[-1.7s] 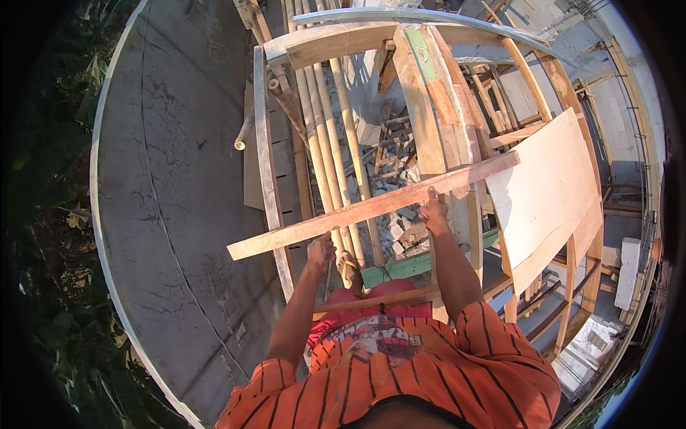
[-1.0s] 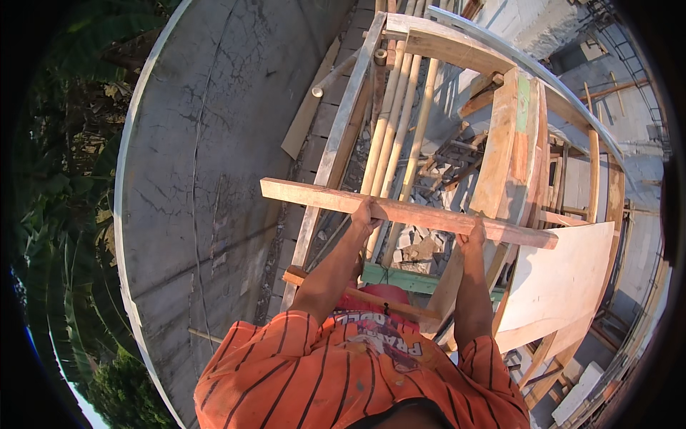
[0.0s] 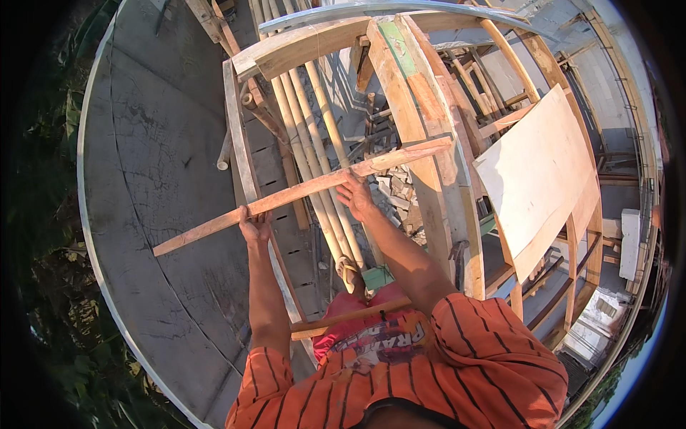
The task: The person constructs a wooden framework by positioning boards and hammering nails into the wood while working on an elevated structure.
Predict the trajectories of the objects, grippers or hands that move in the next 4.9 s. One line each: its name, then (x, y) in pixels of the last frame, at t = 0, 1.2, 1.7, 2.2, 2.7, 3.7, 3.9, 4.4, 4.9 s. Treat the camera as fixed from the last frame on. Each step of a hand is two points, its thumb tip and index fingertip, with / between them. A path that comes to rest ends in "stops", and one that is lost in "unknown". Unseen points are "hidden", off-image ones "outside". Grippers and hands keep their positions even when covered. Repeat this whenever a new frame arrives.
long reddish wooden batten: (300, 191) (290, 182) (296, 181) (299, 177) (288, 173) (304, 189) (306, 178) (312, 174) (278, 189)
left hand: (241, 206)/(249, 203) (232, 199)/(238, 198) (226, 201)/(235, 198) (218, 204)/(226, 203) (214, 196)/(222, 196) (208, 223)/(214, 213) (204, 216)/(211, 205) (216, 204)/(223, 197) (224, 205)/(228, 202)
right hand: (346, 172)/(348, 172) (416, 146)/(421, 145) (434, 163)/(439, 158) (429, 170)/(431, 171) (424, 172)/(425, 174) (398, 163)/(395, 159) (396, 154)/(395, 144) (402, 149)/(392, 145) (405, 143)/(395, 145)

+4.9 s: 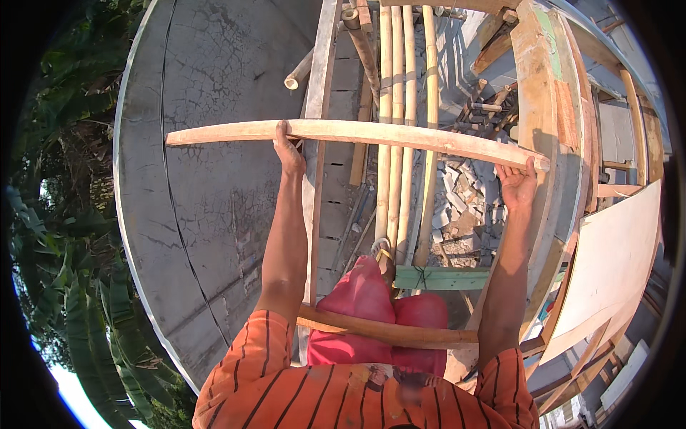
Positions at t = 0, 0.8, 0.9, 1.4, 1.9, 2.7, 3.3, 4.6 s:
long reddish wooden batten: (359, 132) (391, 123) (394, 121) (382, 99) (380, 73) (361, 90) (361, 123) (342, 129)
hand saw with wooden handle: (508, 375) (508, 375) (508, 375) (508, 375) (508, 375) (507, 376) outside (310, 275)
left hand: (281, 124)/(288, 123) (278, 117)/(292, 117) (276, 115)/(289, 115) (271, 107)/(285, 113) (279, 93)/(274, 103) (266, 99)/(250, 87) (299, 117)/(293, 115) (326, 131)/(311, 123)
right hand: (532, 157)/(516, 151) (461, 266)/(465, 255) (455, 299)/(461, 289) (482, 396)/(485, 393) (434, 406)/(436, 405) (465, 372)/(480, 377) outside (327, 289)/(314, 298)

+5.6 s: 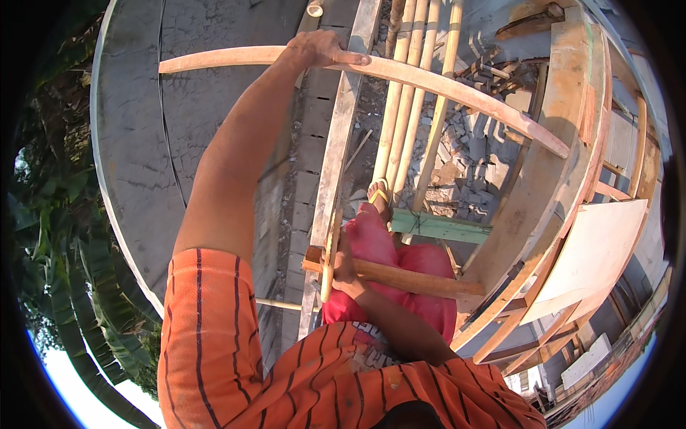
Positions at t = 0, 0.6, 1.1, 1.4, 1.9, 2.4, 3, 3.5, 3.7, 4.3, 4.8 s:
long reddish wooden batten: (375, 66) (390, 70) (468, 179) (454, 288) (436, 322) (429, 305) (412, 306) (412, 312) (416, 308) (430, 314) (414, 320)
hand saw with wooden handle: (338, 214) (359, 241) (445, 294) (449, 344) (437, 361) (449, 357) (466, 361) (450, 363) (434, 367) (431, 399) (382, 385)
left hand: (366, 66)/(336, 59) (364, 65)/(335, 58) (398, 177)/(352, 154) (441, 294)/(427, 269) (442, 331)/(430, 309) (433, 314)/(422, 295) (408, 311)/(400, 297) (395, 313)/(408, 300) (392, 312)/(404, 293) (391, 321)/(403, 303) (387, 323)/(394, 310)
right hand: (326, 240)/(322, 234) (375, 262)/(356, 279) (446, 336)/(426, 337) (439, 371)/(427, 365) (420, 389)/(416, 379) (424, 392)/(417, 380) (423, 410)/(428, 403) outside/(427, 413) outside/(424, 415) outside outside/(393, 421)

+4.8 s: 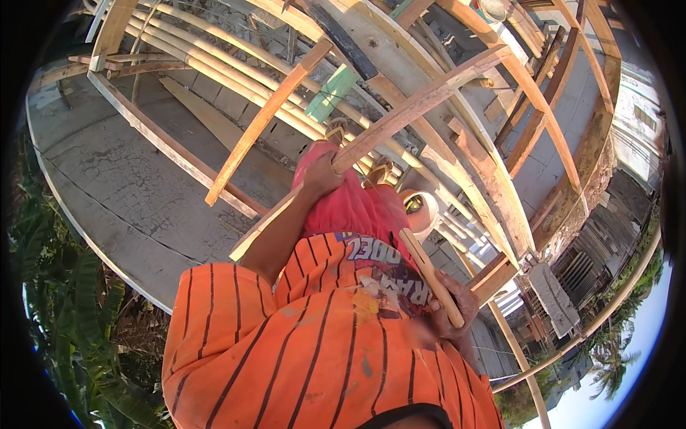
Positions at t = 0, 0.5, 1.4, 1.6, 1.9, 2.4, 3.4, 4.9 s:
long reddish wooden batten: (370, 139) (380, 154) (380, 151) (381, 152) (379, 151) stops
hand saw with wooden handle: (407, 234) (414, 237) (415, 237) (422, 250) (415, 251) (405, 232) (410, 244) (415, 240)
left hand: (342, 171)/(337, 155) (366, 181)/(357, 164) (367, 159)/(358, 158) (365, 160)/(361, 161) (360, 155)/(359, 169) (361, 154)/(361, 161) (358, 153)/(355, 161) (369, 165)/(348, 153)
right hand: (432, 300)/(442, 270) (439, 289)/(444, 264) (442, 294)/(447, 273) (450, 312)/(455, 291) (444, 316)/(449, 295) (434, 288)/(436, 267) (441, 308)/(444, 287) (437, 298)/(443, 279)

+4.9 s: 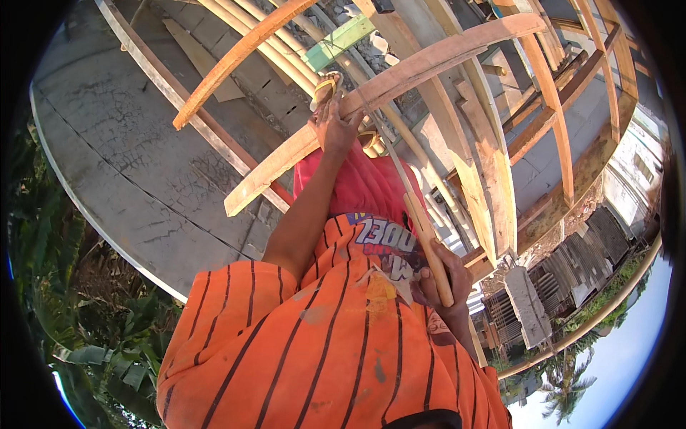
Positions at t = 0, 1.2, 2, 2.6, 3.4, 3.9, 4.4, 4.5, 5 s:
hand saw with wooden handle: (407, 191) (393, 151) (415, 183) (390, 140) (415, 190) (410, 175) (396, 148) (355, 81) (376, 109)
left hand: (363, 110)/(341, 94) (358, 95)/(343, 109) (346, 90)/(341, 108) (348, 88)/(341, 107) stops
right hand: (424, 270)/(436, 246) (417, 217)/(423, 188) (426, 245)/(440, 217) (415, 203)/(424, 174) (433, 269)/(445, 241) (430, 233)/(437, 205) (416, 204)/(424, 176) (392, 158)/(394, 131) (413, 192)/(418, 167)

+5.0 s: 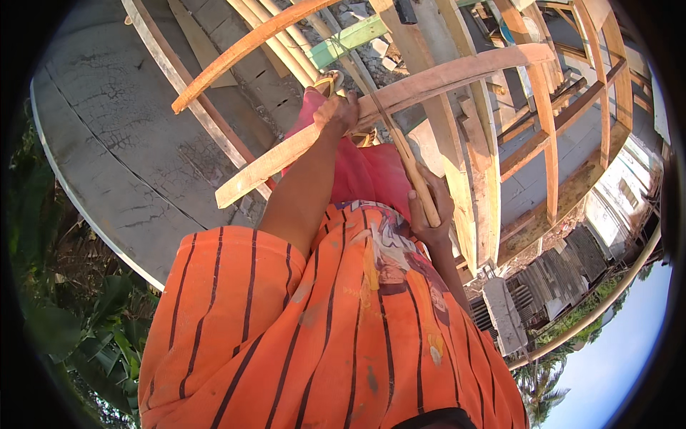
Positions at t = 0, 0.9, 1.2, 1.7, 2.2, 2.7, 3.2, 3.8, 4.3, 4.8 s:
hand saw with wooden handle: (388, 120) (383, 117) (392, 125) (388, 124) (404, 166) (421, 206) (426, 221) (404, 169) (399, 158) (390, 127)
left hand: (353, 92)/(341, 106) (352, 90)/(340, 103) (354, 93)/(340, 105) (353, 94)/(341, 107) (371, 132)/(354, 103) (370, 132)/(352, 103) (371, 127)/(355, 105) stops
right hand: (415, 204)/(422, 180) (413, 202)/(422, 175) (418, 197)/(426, 174) (412, 197)/(420, 172) (421, 236)/(433, 208) (429, 251)/(440, 233) (426, 262)/(438, 235) (416, 224)/(425, 200) (413, 220)/(426, 195) (403, 184)/(414, 160)

